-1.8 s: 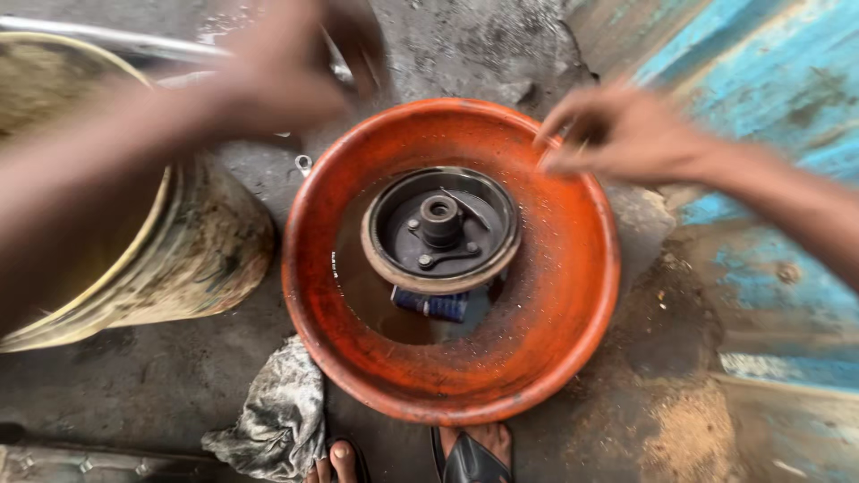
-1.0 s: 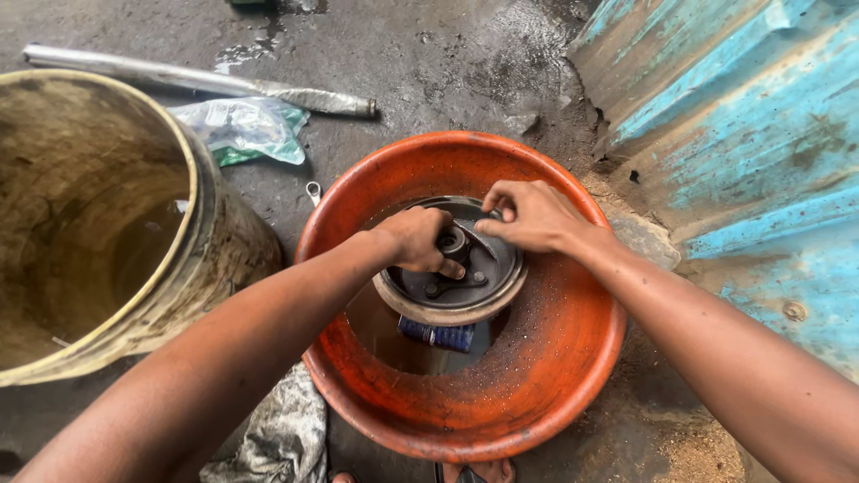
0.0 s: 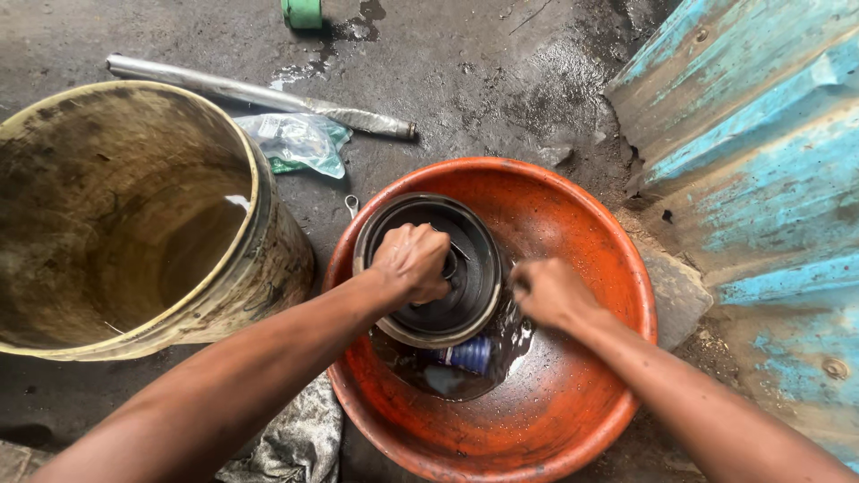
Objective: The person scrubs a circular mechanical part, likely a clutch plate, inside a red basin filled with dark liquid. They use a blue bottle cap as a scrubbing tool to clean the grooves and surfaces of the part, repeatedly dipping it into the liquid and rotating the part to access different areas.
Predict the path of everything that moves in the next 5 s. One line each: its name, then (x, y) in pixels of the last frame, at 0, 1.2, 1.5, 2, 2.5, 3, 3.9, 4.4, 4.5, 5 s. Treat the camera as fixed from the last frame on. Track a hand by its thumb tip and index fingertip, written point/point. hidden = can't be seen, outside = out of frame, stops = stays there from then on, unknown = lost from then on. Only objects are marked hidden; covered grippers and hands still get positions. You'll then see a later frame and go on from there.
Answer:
left hand: (429, 280)/(423, 266) (385, 241)/(371, 240) (410, 235)/(393, 225) (412, 245)/(398, 231) (409, 242)/(394, 231) (412, 240)/(401, 222) (416, 240)/(402, 230) (420, 237)/(406, 224) (418, 234)/(405, 222) (413, 261)/(411, 230)
right hand: (518, 292)/(512, 281) (488, 296)/(480, 290) (458, 327)/(441, 317) (445, 333)/(431, 320) (451, 323)/(452, 311) (461, 320)/(458, 305) (468, 311)/(474, 302) (470, 301)/(471, 282) (476, 302)/(479, 294) (478, 295)/(480, 288)

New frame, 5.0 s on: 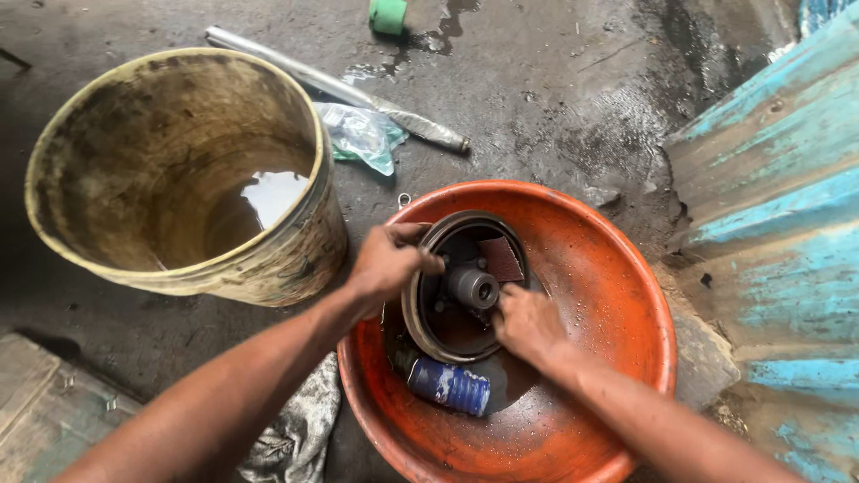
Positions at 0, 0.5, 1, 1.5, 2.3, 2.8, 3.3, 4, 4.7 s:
round metal brake drum: (464, 286) (449, 289) (457, 285) (459, 282) (457, 280) (457, 292) (431, 306) (435, 306) (439, 299)
maroon sandpaper piece: (501, 259) (501, 259) (501, 259) (501, 259) (501, 259) (501, 259) (501, 259) (479, 292) (530, 278)
left hand: (442, 265)/(445, 237) (410, 278)/(424, 220) (419, 267)/(414, 215) (419, 268)/(421, 210) (419, 269)/(418, 211) (425, 265)/(438, 214) (406, 286)/(414, 242) (401, 286)/(432, 236) (403, 271)/(429, 228)
right hand: (496, 312)/(499, 306) (489, 301)/(487, 297) (492, 319)/(482, 313) (504, 308)/(487, 306) (490, 322)/(472, 316) (492, 321)/(490, 320) (511, 359)/(498, 348) (481, 299)/(494, 294) (475, 371)/(473, 358)

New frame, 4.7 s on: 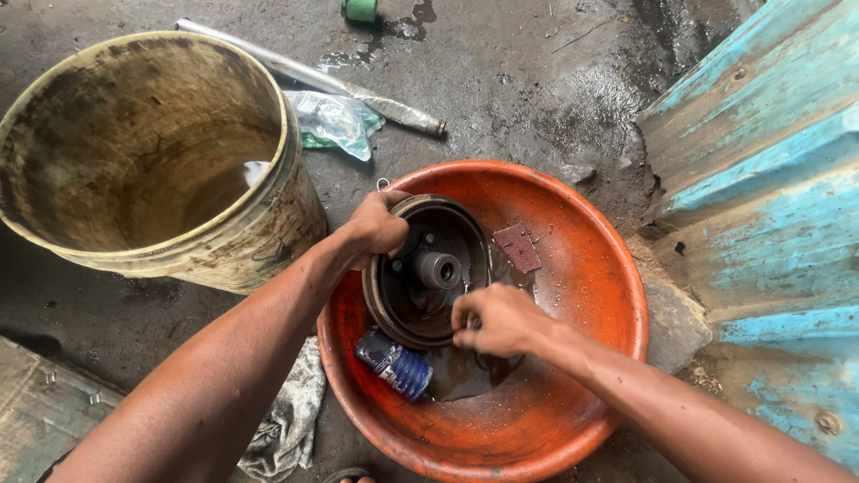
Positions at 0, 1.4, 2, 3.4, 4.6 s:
round metal brake drum: (427, 271) (416, 257) (419, 256) (407, 269) (414, 266)
small blue cut plastic bottle: (393, 364) (476, 323) (516, 258) (491, 299) (508, 269)
left hand: (390, 242)/(417, 201) (396, 213)/(403, 179) (410, 229)/(390, 180) (376, 228)/(373, 194) (430, 244)/(439, 192)
right hand: (464, 340)/(461, 329) (504, 341)/(477, 304) (470, 266)/(490, 231) (499, 336)/(464, 298) (500, 296)/(484, 240)

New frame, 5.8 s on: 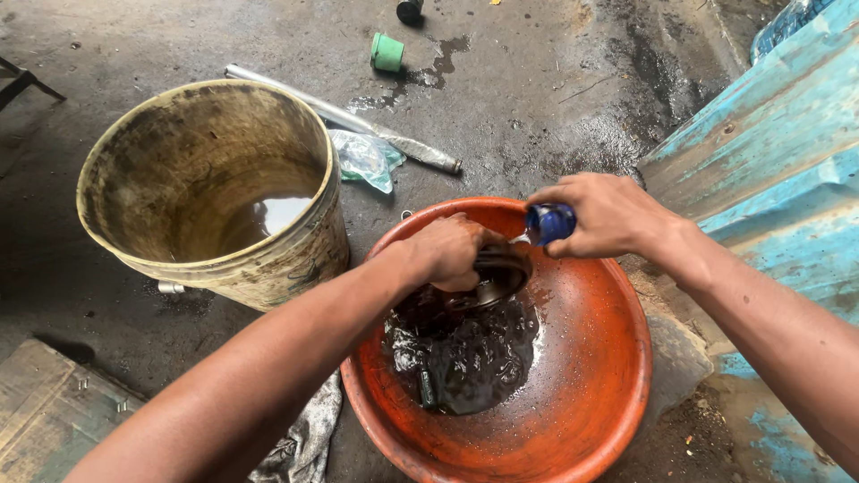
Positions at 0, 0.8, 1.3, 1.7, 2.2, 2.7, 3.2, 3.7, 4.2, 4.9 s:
round metal brake drum: (463, 284) (448, 298) (431, 289) (419, 286) (445, 300) (447, 294) (440, 289) (456, 292) (470, 302) (452, 296)
small blue cut plastic bottle: (550, 223) (500, 303) (491, 307) (483, 289) (540, 299) (517, 227) (521, 218) (569, 294) (554, 368) (515, 311)
left hand: (466, 277)/(505, 246) (432, 273)/(478, 249) (447, 226)/(429, 220) (418, 221)/(416, 224) (485, 241)/(452, 222) (484, 223)/(465, 222) (476, 246)/(437, 244) (522, 273)/(511, 266) (520, 303)/(501, 278) (457, 337)/(444, 306)
right hand: (555, 251)/(532, 204) (510, 312)/(496, 275) (507, 313)/(488, 298) (496, 328)/(455, 321) (538, 313)/(520, 276) (515, 256)/(485, 201) (515, 249)/(507, 198) (528, 275)/(539, 258) (534, 343)/(541, 322) (508, 299)/(512, 283)

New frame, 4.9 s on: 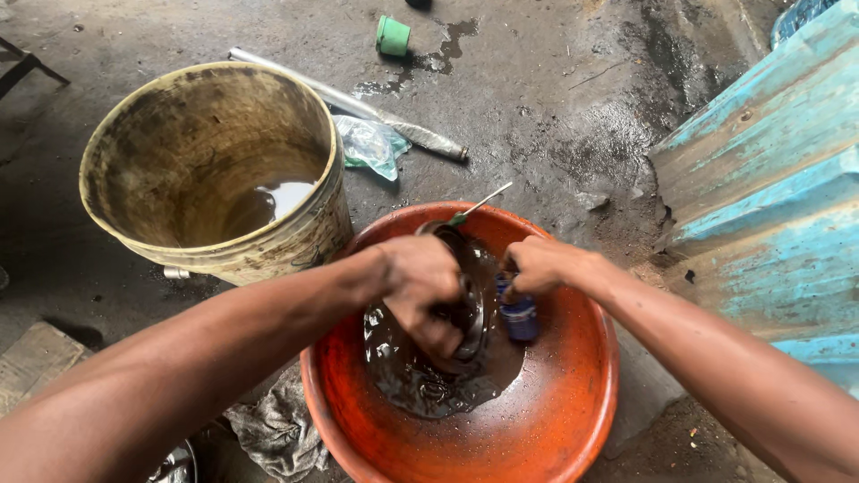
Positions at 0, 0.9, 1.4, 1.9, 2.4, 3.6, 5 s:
round metal brake drum: (450, 295) (425, 301) (404, 286) (407, 296) (408, 294) (403, 277) (404, 278)
small blue cut plastic bottle: (517, 309) (501, 372) (500, 288) (474, 286) (516, 369) hidden (463, 296)
left hand: (453, 338)/(441, 305) (408, 257)/(410, 231) (381, 237)/(376, 231) (396, 247)/(408, 224) (385, 243)/(385, 249) (397, 229)/(380, 220) (398, 237)/(385, 226)
right hand: (510, 296)/(514, 280) (494, 362)/(501, 355) (500, 279)/(497, 271) (430, 256)/(434, 247) (508, 330)/(497, 310) (452, 280)/(437, 251) (424, 362)/(422, 351)

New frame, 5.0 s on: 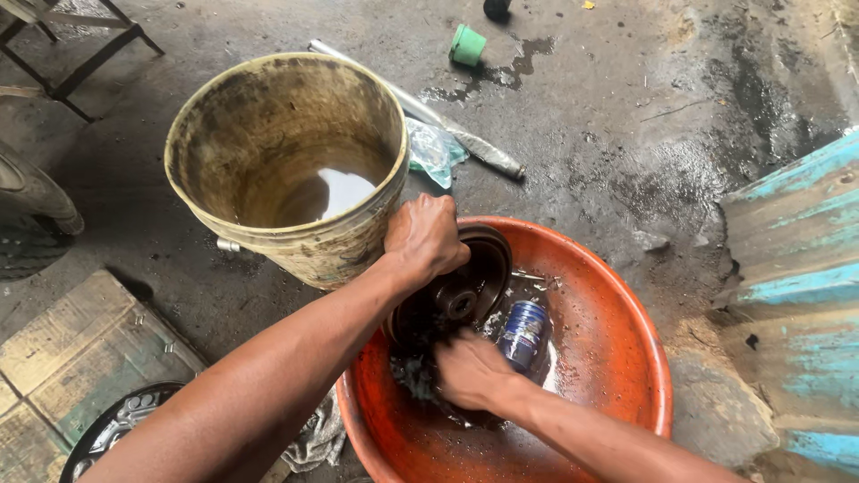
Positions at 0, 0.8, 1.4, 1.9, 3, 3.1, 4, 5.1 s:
left hand: (451, 246)/(439, 232) (444, 242)/(431, 229) (443, 272)/(441, 219) (418, 255)/(436, 221) (437, 257)/(449, 218) stops
right hand: (453, 374)/(451, 362) (413, 365)/(408, 313) (467, 376)/(436, 323) (489, 325)/(487, 308) (446, 369)/(430, 331) (434, 361)/(417, 317) (490, 329)/(489, 309) (471, 350)/(469, 334)

